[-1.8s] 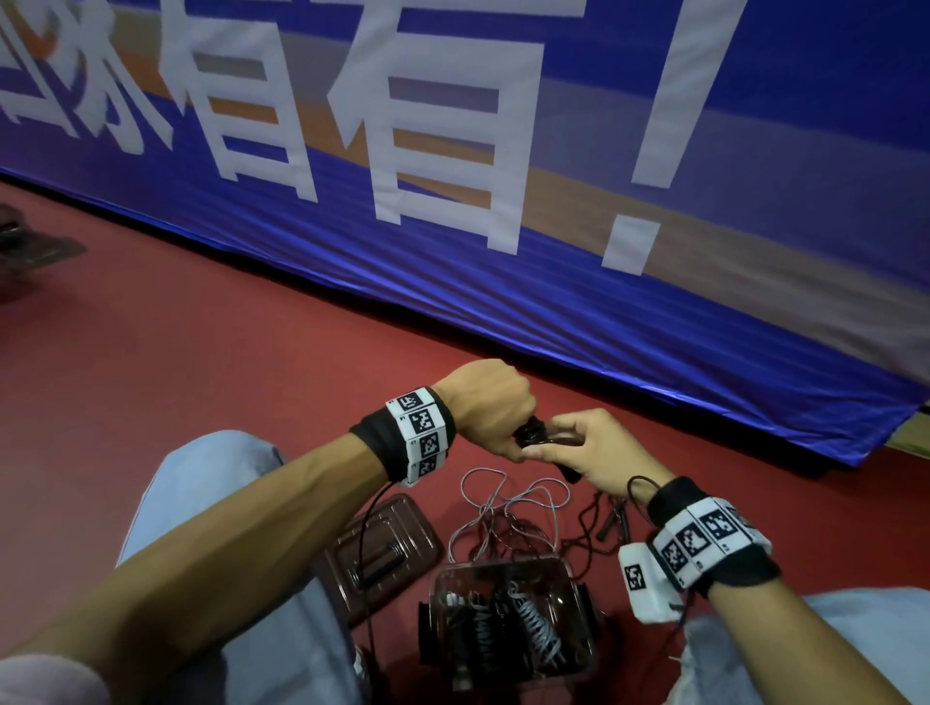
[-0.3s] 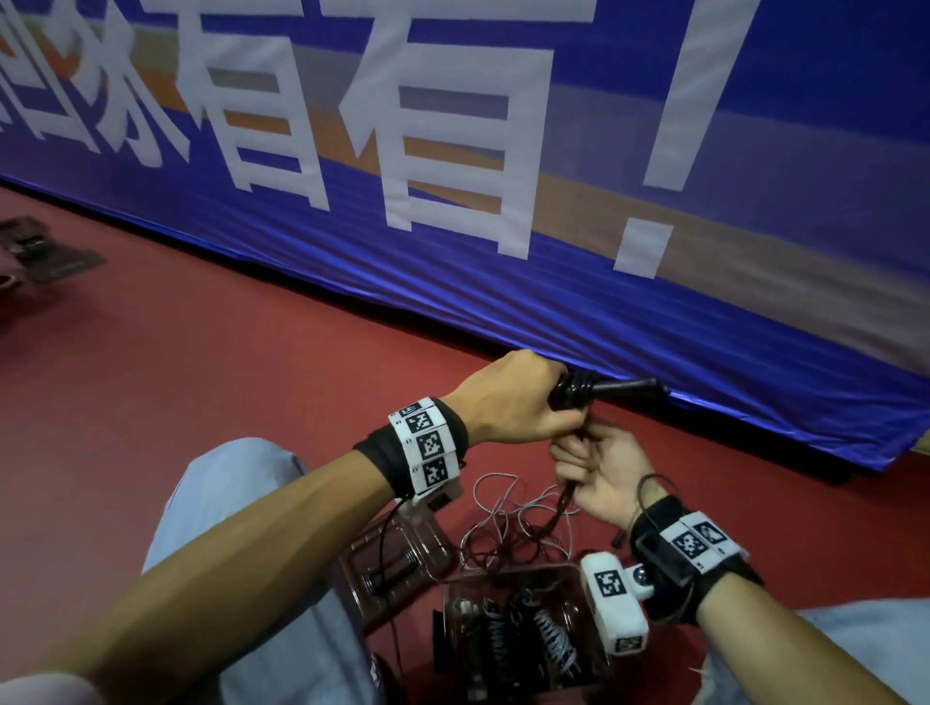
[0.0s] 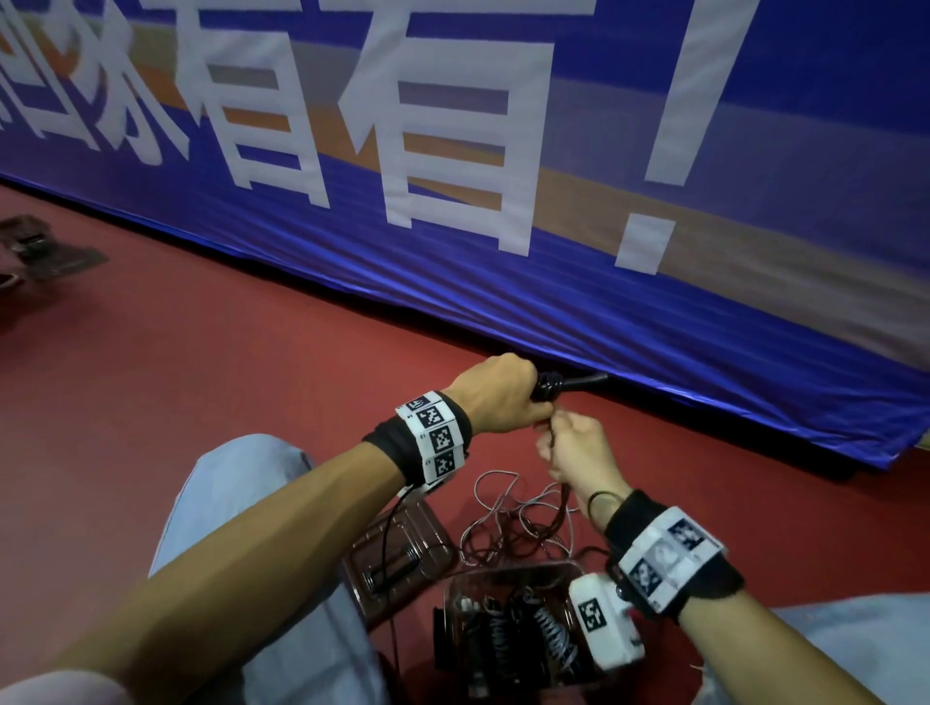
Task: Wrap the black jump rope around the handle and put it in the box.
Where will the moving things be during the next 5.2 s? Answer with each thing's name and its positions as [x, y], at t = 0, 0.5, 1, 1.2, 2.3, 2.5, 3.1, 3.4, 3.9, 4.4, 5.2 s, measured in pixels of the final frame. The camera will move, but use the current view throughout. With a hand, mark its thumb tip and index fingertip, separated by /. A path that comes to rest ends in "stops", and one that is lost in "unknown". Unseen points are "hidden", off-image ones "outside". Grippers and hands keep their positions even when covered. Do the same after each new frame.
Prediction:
black jump rope: [546, 387] [546, 424] [544, 442] [546, 441] [564, 472] [563, 450] [543, 377] [538, 393] [531, 437] [528, 455] [548, 385]
left hand: [548, 404]/[519, 402] [540, 435]/[520, 425] [556, 474]/[511, 435] [548, 453]/[515, 427] [574, 477]/[558, 432] [567, 456]/[547, 416] [551, 394]/[520, 381] [547, 407]/[515, 396] [522, 448]/[498, 425] [527, 439]/[513, 417] [553, 396]/[530, 370]
right hand: [560, 413]/[538, 433] [544, 452]/[548, 471] [540, 463]/[556, 464] [545, 466]/[574, 443] [576, 463]/[572, 493] [584, 440]/[570, 473] [558, 391]/[540, 429] [547, 423]/[550, 445] [548, 448]/[583, 432] [533, 475]/[561, 479] [595, 352]/[563, 399]

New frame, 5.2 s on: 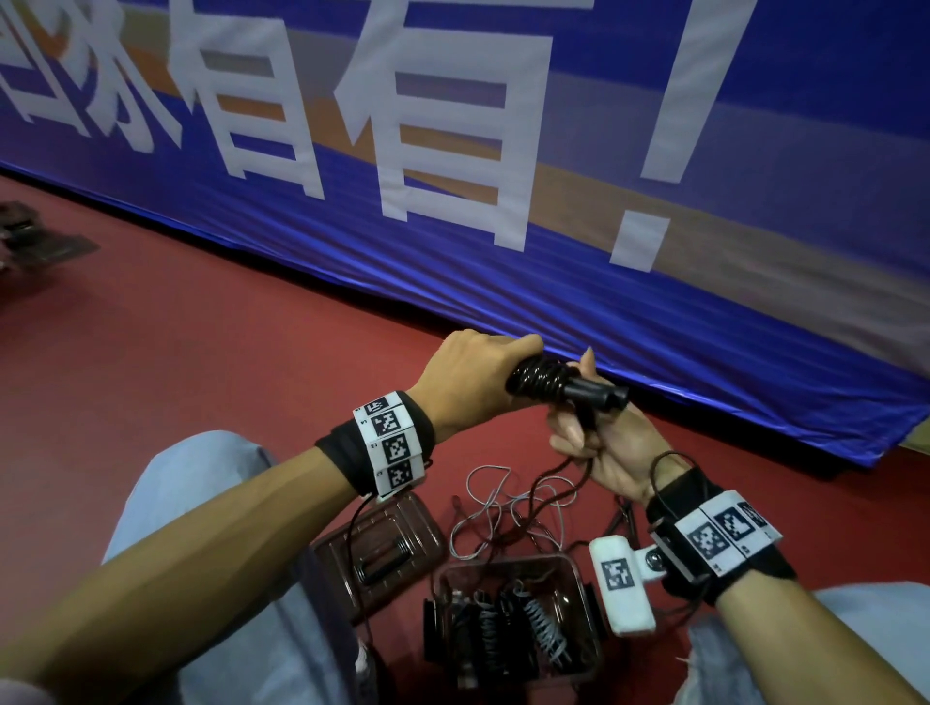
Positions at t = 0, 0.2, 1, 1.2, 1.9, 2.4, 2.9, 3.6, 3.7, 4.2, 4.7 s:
black jump rope: [541, 378] [539, 366] [527, 413] [519, 424] [515, 406] [544, 377] [543, 415] [519, 441] [516, 443] [528, 438] [557, 431]
left hand: [545, 389]/[523, 364] [547, 378]/[521, 362] [505, 412]/[490, 404] [508, 403]/[492, 395] [505, 389]/[507, 379] [545, 389]/[527, 392] [523, 421]/[511, 415] [495, 431]/[487, 425] [499, 428]/[485, 421] [526, 418]/[517, 406] [543, 422]/[553, 412]
right hand: [587, 346]/[555, 392] [579, 349]/[549, 388] [543, 402]/[565, 436] [535, 419]/[572, 426] [544, 394]/[514, 448] [580, 369]/[559, 404] [566, 434]/[558, 447] [525, 463]/[576, 448] [517, 473]/[559, 453] [518, 473]/[537, 486] [586, 406]/[574, 481]

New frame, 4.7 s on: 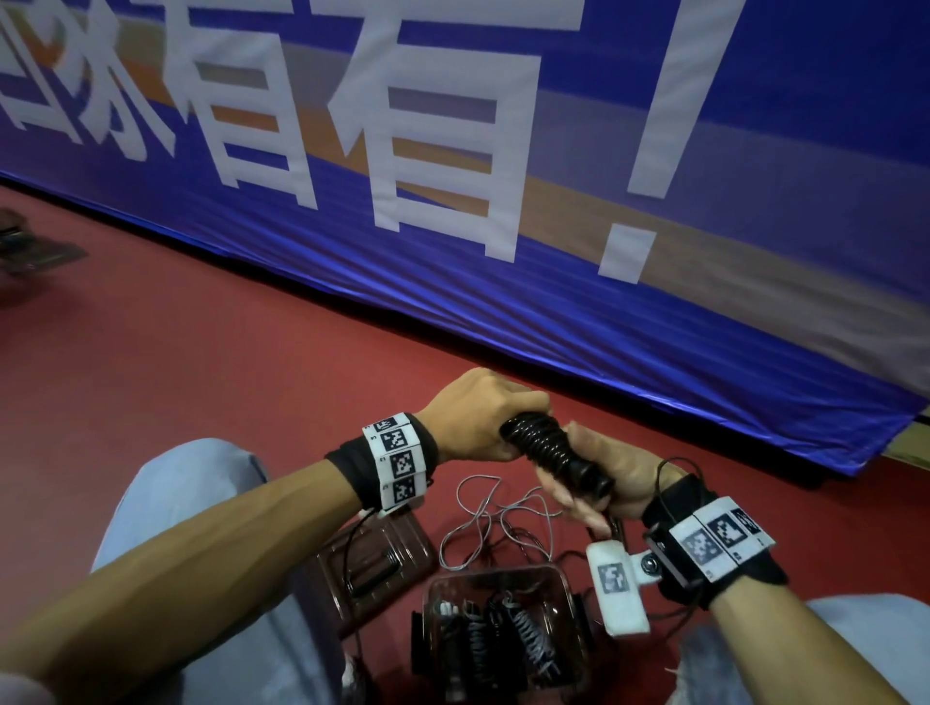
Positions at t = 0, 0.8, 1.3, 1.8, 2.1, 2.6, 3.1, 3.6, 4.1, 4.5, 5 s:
black jump rope: [541, 440] [526, 435] [507, 499] [540, 481] [556, 433] [539, 384] [525, 460] [565, 496] [578, 402] [554, 390] [509, 426]
left hand: [528, 432]/[538, 421] [493, 442]/[486, 436] [492, 488]/[476, 477] [520, 452]/[508, 437] [531, 430]/[526, 412] [518, 397]/[509, 389] [485, 451]/[480, 463] [544, 493]/[528, 485] [560, 417]/[548, 405] [528, 398]/[522, 388] [479, 428]/[472, 429]
right hand: [568, 415]/[557, 489] [525, 450]/[514, 470] [498, 517]/[544, 496] [514, 471]/[556, 445] [560, 381]/[556, 400] [520, 410]/[513, 437] [479, 478]/[498, 510] [532, 467]/[582, 463] [559, 364]/[559, 408] [531, 424]/[526, 454] [501, 442]/[532, 475]

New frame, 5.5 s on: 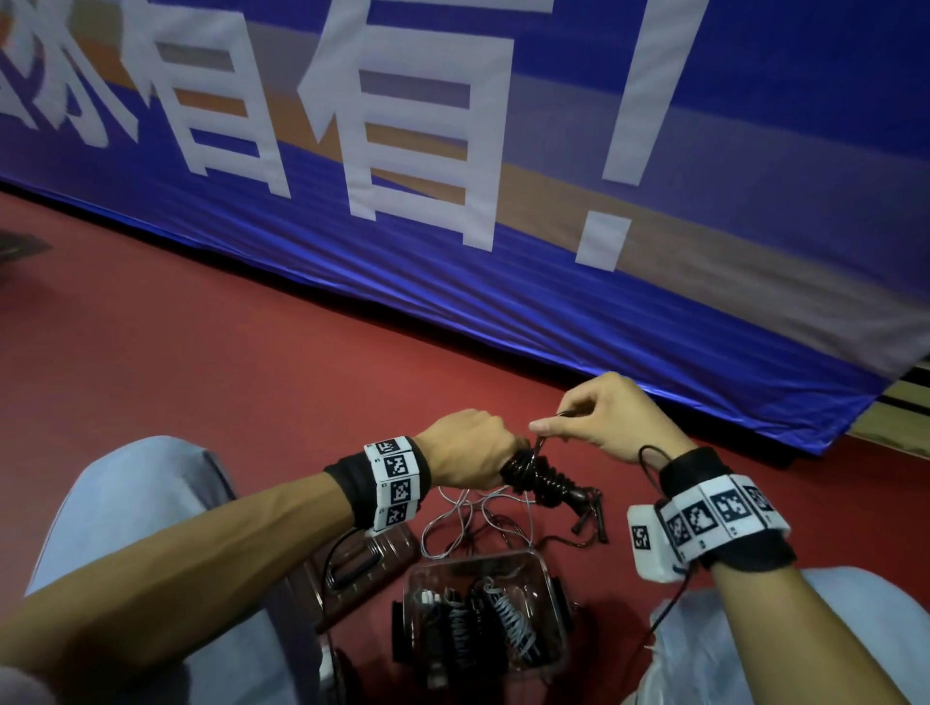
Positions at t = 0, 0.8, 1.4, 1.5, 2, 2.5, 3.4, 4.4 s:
black jump rope: [538, 478] [526, 367] [501, 342] [498, 337] [498, 360] [519, 433] [531, 423] [528, 431]
left hand: [519, 458]/[507, 452] [502, 381]/[500, 374] [492, 355]/[471, 374] [491, 355]/[470, 373] [492, 390]/[475, 401] [525, 445]/[517, 458] [524, 397]/[516, 448] [543, 372]/[486, 407]
right hand: [530, 424]/[561, 437] [507, 399]/[495, 412] [496, 402]/[508, 364] [497, 397]/[503, 373] [482, 421]/[485, 413] [498, 409]/[516, 417] [535, 386]/[531, 388] [544, 380]/[552, 415]

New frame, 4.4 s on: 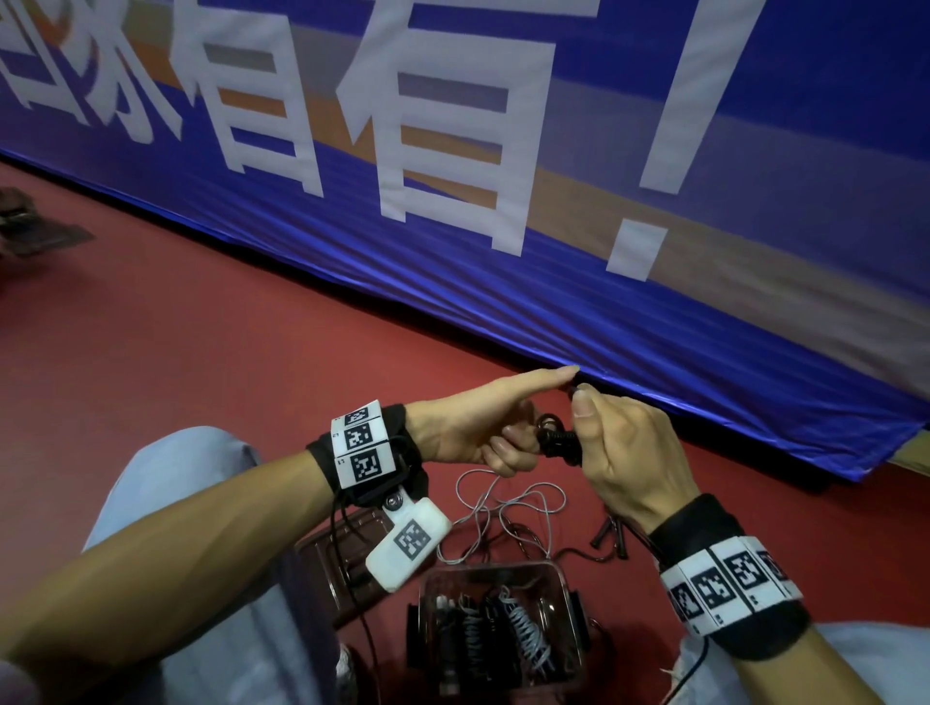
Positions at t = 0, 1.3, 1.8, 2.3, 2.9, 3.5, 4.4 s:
black jump rope: [562, 443] [563, 439] [580, 439] [585, 453] [595, 459] [595, 470] [589, 473]
left hand: [580, 383]/[519, 416] [539, 412]/[531, 418] [556, 381]/[551, 399] [567, 392]/[568, 407] [571, 399]/[583, 412] [565, 409]/[562, 421] [580, 417]/[578, 430]
right hand: [583, 392]/[587, 428] [548, 416]/[560, 430] [571, 388]/[584, 406] [578, 385]/[579, 405] [581, 377]/[558, 405] [576, 385]/[559, 422] [583, 386]/[544, 423]

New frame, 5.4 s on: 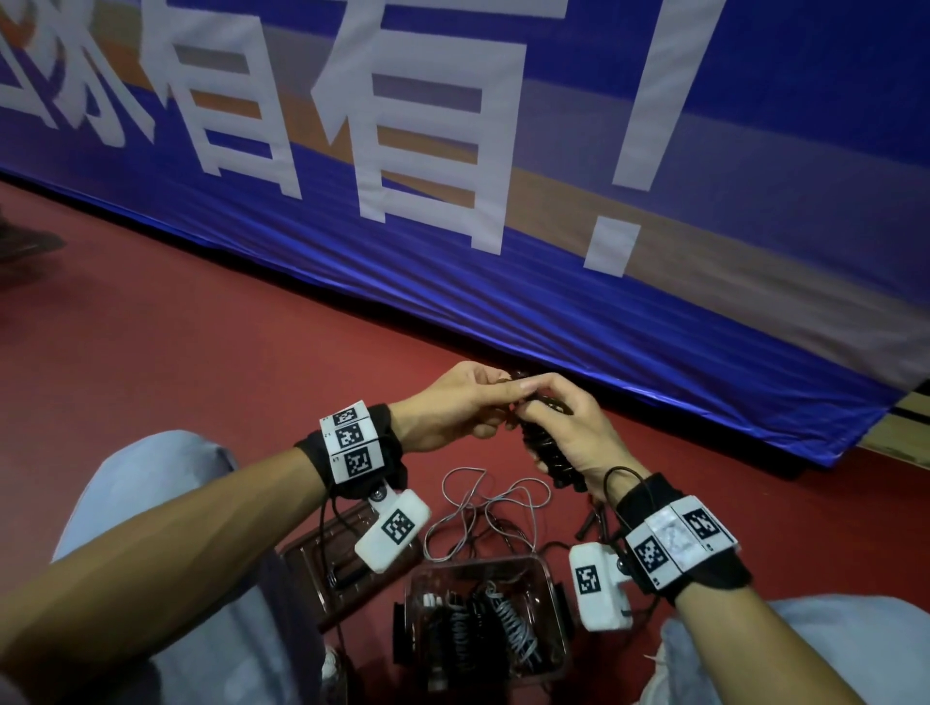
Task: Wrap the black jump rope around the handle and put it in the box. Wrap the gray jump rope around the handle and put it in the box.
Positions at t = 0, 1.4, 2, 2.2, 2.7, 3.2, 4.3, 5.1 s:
black jump rope: [548, 440] [523, 505] [510, 628] [503, 616] stops
gray jump rope: [482, 510] [482, 510] [482, 510] [482, 510] [490, 497] [498, 432] [549, 257] [547, 367]
left hand: [536, 385]/[512, 405] [524, 439]/[495, 449] [438, 532]/[428, 538] [434, 531]/[426, 525] [465, 525]/[452, 536] [522, 359]/[512, 371] [521, 221]/[537, 233] [554, 290]/[538, 319]
right hand: [517, 406]/[518, 393] [489, 467]/[497, 446] [484, 590]/[497, 570] [494, 551]/[499, 562] [503, 531]/[494, 532] [482, 435]/[495, 422] [466, 335]/[463, 350] [565, 267]/[529, 300]

